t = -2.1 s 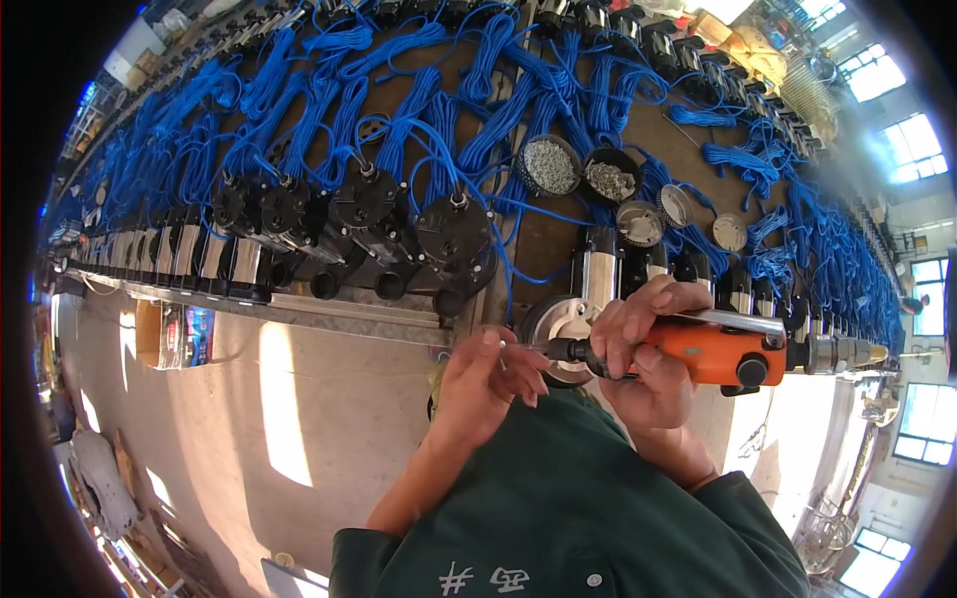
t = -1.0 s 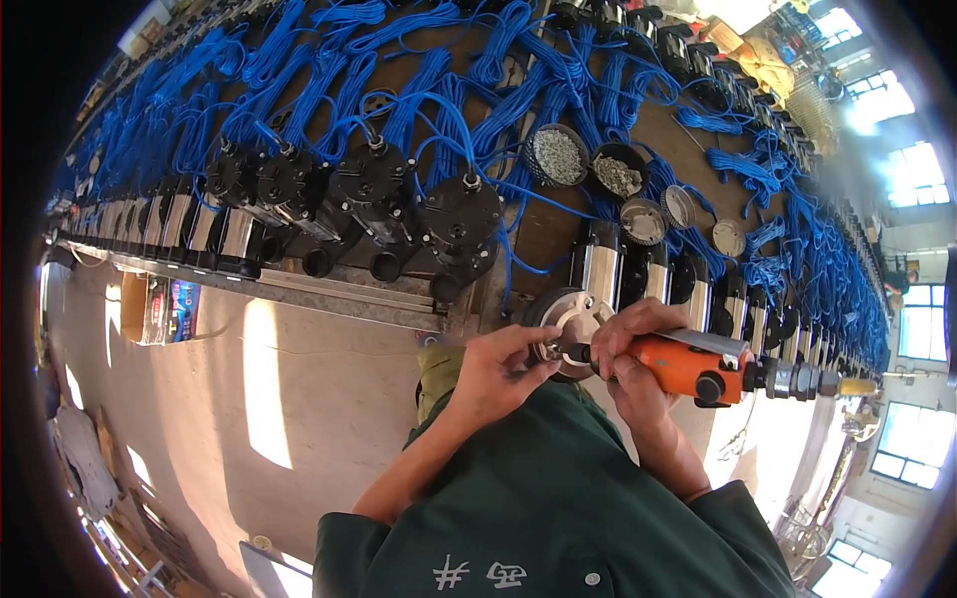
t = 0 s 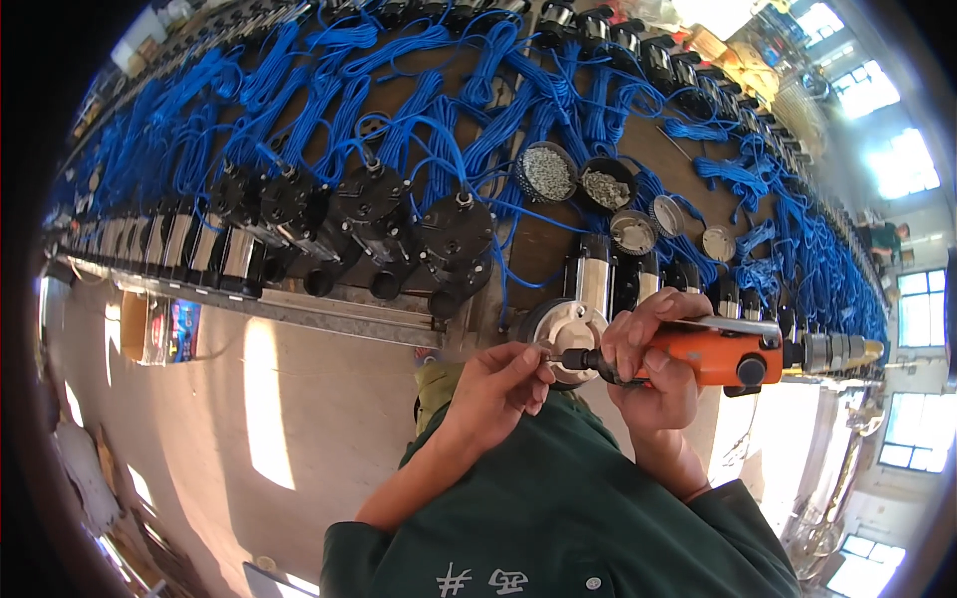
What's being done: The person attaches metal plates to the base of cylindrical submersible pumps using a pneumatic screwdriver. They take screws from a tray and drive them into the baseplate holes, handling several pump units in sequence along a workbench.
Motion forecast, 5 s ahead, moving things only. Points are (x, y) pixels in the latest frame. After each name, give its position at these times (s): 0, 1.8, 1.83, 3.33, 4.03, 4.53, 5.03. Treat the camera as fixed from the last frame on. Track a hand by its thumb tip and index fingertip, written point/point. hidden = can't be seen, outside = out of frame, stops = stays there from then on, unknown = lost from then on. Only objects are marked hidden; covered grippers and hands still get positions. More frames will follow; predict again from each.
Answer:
orange pneumatic screwdriver: (706, 356) (782, 342) (775, 331) (682, 306) stops
steel and black pump with silver baseplate: (565, 341) (581, 340) (585, 338) (537, 278) (518, 266) (531, 262) (531, 262)
left hand: (528, 346)/(544, 354) (595, 373)/(609, 304) (596, 373)/(610, 304) (543, 325)/(520, 322) (522, 320)/(493, 311) (571, 324)/(564, 312) (511, 335)/(526, 338)
right hand: (662, 359)/(665, 304) (791, 322)/(792, 306) (778, 314)/(779, 303) (528, 297)/(563, 246) (703, 327)/(720, 319) (600, 360)/(603, 327) (591, 330)/(596, 316)

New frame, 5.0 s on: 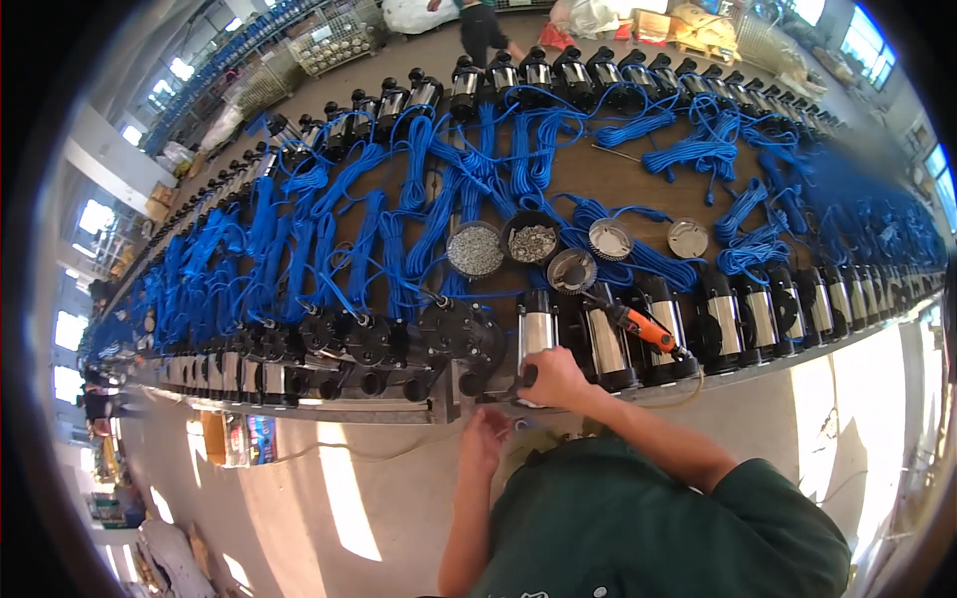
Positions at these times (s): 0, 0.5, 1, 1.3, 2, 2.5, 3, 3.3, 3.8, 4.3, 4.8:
steel and black cylindrical pump: (538, 338) (601, 402) (577, 408) (566, 408) stops
round tray of small silver screws: (476, 250) (476, 250) (476, 250) (478, 239) (450, 230) (623, 170) (639, 197) (644, 201) (642, 207) (647, 206) (653, 200)
black round tray of bolts: (531, 239) (531, 239) (531, 239) (531, 239) (529, 245) (721, 193) (703, 197) (702, 204) (687, 212) (703, 205) (703, 205)
left hand: (478, 406)/(495, 405) (519, 378)/(529, 385) (525, 369)/(522, 372) (465, 250)/(445, 257) (428, 227)/(423, 227) (593, 170)/(597, 177) (627, 193)/(623, 193) (625, 197)/(626, 201) (624, 212)/(617, 210) (644, 202)/(645, 200) (643, 187)/(638, 188)
right hand: (525, 390)/(530, 375) (653, 375)/(638, 375) (618, 376)/(610, 378) (635, 357)/(649, 328) (557, 245)/(565, 250) (739, 204)/(735, 216) (720, 208)/(716, 217) (723, 217)/(722, 219) (707, 215)/(708, 220) (741, 228)/(742, 226) (720, 317)/(713, 315)

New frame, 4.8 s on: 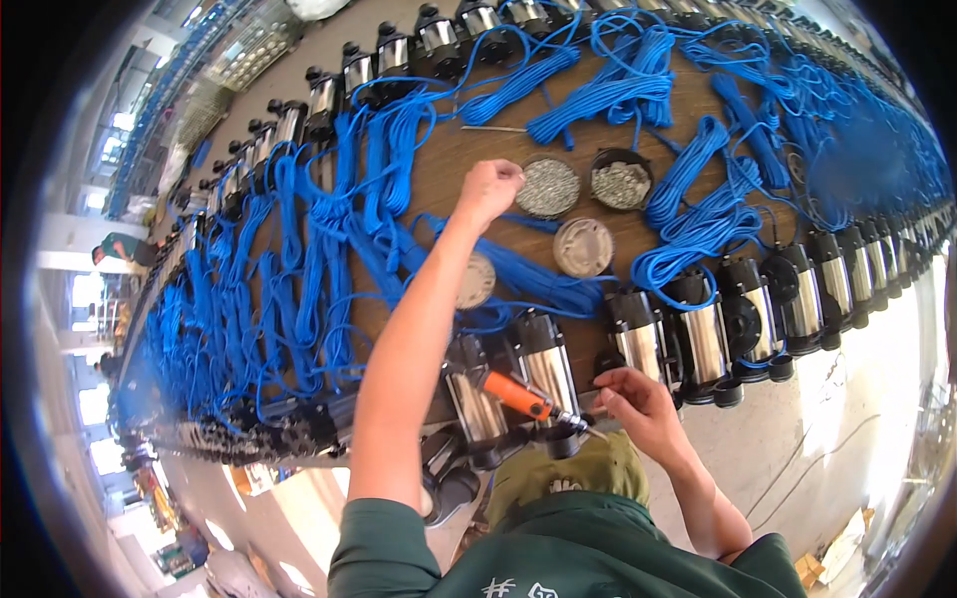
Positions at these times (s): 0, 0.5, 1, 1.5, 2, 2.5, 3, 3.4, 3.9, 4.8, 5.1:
orange pneumatic screwdriver: (513, 393) (513, 393) (522, 369) (531, 394) (528, 421) (525, 456) (584, 479) (715, 520) (756, 480) (738, 488) (686, 518)
black round pump cover plate: hidden hidden (437, 380) (392, 495) (408, 498) (412, 494) stops
handful of small silver screws: hidden hidden hidden hidden hidden hidden hidden hidden (522, 179) (508, 191) (496, 210)
left hand: (518, 181)/(517, 179) (364, 410)/(366, 399) (446, 392)/(445, 381) (394, 526)/(391, 513) (433, 524)/(370, 488) (437, 520)/(393, 488) (397, 518)/(351, 491) (532, 204)/(538, 193) (513, 166)/(524, 168) (504, 176)/(514, 177) (548, 186)/(535, 176)
right hand: (599, 398)/(595, 388) (476, 424)/(481, 414) (533, 352)/(520, 360) (550, 375)/(521, 387) (543, 401)/(511, 399) (543, 435)/(504, 428) (586, 470)/(564, 428) (703, 499)/(728, 478) (745, 460)/(761, 444) (722, 472)/(741, 446) (660, 505)/(679, 483)

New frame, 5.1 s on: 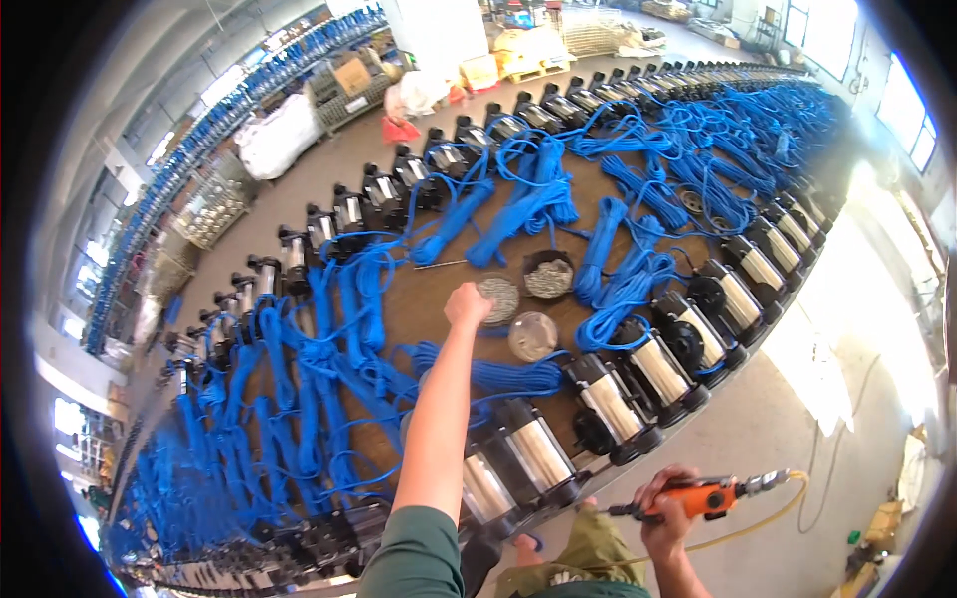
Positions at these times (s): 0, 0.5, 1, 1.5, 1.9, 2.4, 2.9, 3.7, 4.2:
orange pneumatic screwdriver: (695, 499) (696, 507) (687, 501) outside outside outside (477, 587) outside outside
handful of small silver screws: (453, 329) (440, 362) (422, 407) (407, 591) (410, 595) (429, 573) (400, 583) outside outside
left hand: (491, 303)/(479, 299) (489, 311)/(486, 309) (425, 377)/(421, 399) (392, 591)/(403, 585) (397, 592)/(406, 589) (422, 571)/(427, 572) (413, 585)/(408, 580) (403, 593)/(407, 582) outside/(406, 595)
right hand: (665, 499)/(674, 476) (664, 505)/(677, 483) (658, 491)/(672, 469) outside/(435, 581) outside outside/(433, 587) (448, 577)/(439, 564) outside/(400, 591) outside

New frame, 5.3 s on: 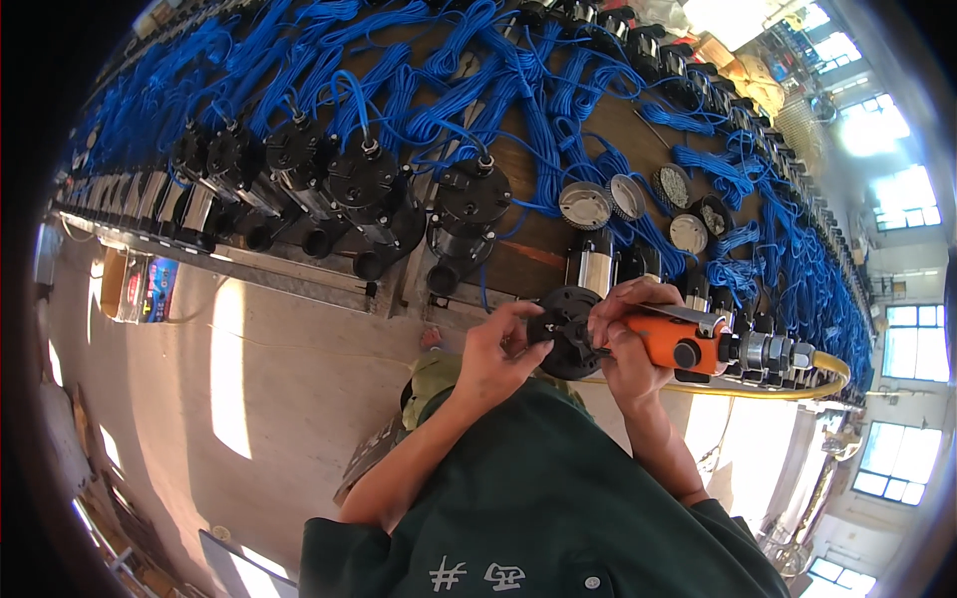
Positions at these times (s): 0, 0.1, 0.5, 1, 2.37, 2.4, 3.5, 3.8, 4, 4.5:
orange pneumatic screwdriver: (667, 339) (663, 345) (649, 339) (650, 324) (728, 332) (728, 331) (728, 311) (744, 334) (746, 316) (665, 300)
handful of small silver screws: (529, 341) (523, 339) (501, 331) (474, 322) hidden hidden hidden hidden (585, 285) (582, 288)
left hand: (546, 344)/(540, 317) (545, 341)/(531, 314) (550, 346)/(535, 325) (484, 315)/(487, 303) (528, 302)/(526, 308) (532, 298)/(529, 306) (551, 299)/(560, 302) (562, 284)/(566, 301) (585, 274)/(580, 292) (532, 277)/(544, 271)
right hand: (611, 326)/(629, 297) (605, 329)/(617, 298) (588, 324)/(598, 313) (596, 321)/(603, 286) (677, 316)/(701, 277) (681, 314)/(703, 275) (705, 296)/(702, 260) (716, 325)/(733, 283) (708, 301)/(725, 268) (612, 285)/(629, 260)

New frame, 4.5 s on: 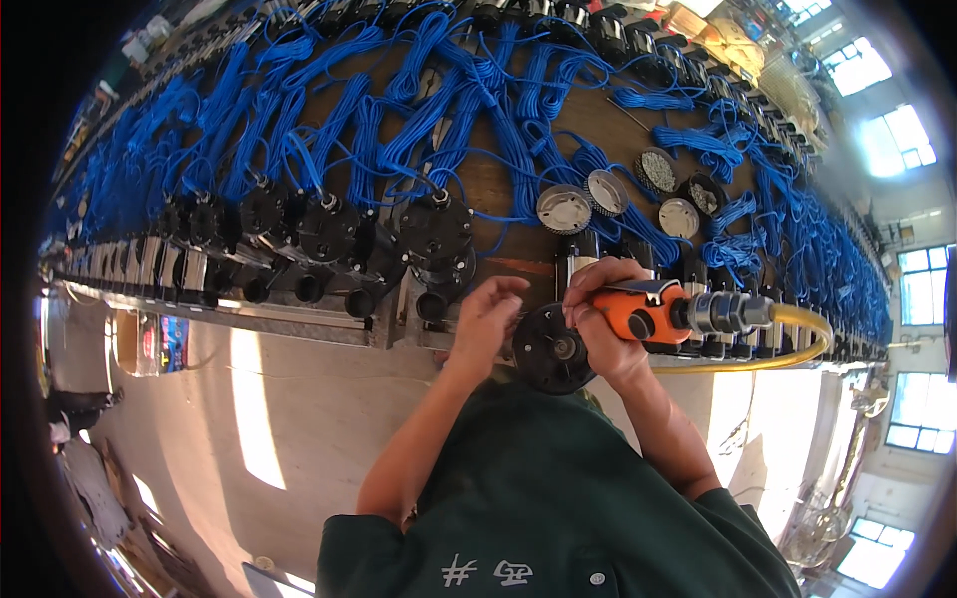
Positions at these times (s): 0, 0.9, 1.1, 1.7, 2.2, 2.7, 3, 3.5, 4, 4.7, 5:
orange pneumatic screwdriver: (636, 312) (720, 321) (733, 316) (680, 308) (687, 321) (706, 362) (711, 364) (712, 365) (661, 399) (690, 400) (691, 383)
handful of small silver screws: (555, 306) (550, 313) (556, 318) hidden hidden (511, 349) (516, 359) (527, 365) (544, 382) (490, 370) (522, 353)
left hand: (512, 296)/(524, 287) (532, 304)/(545, 313) (549, 306)/(554, 321) (567, 309)/(567, 300) (492, 291)/(498, 277) (485, 338)/(494, 338) (499, 349)/(506, 347) (512, 355)/(520, 355) (544, 388)/(553, 367) (502, 359)/(503, 371) (506, 355)/(524, 349)
right hand: (579, 303)/(591, 276) (677, 313)/(682, 264) (689, 313)/(707, 271) (630, 297)/(643, 274) (632, 303)/(642, 269) (654, 360)/(662, 305) (663, 362)/(670, 308) (662, 364)/(669, 316) (608, 388)/(616, 370) (628, 390)/(648, 358) (636, 376)/(659, 345)

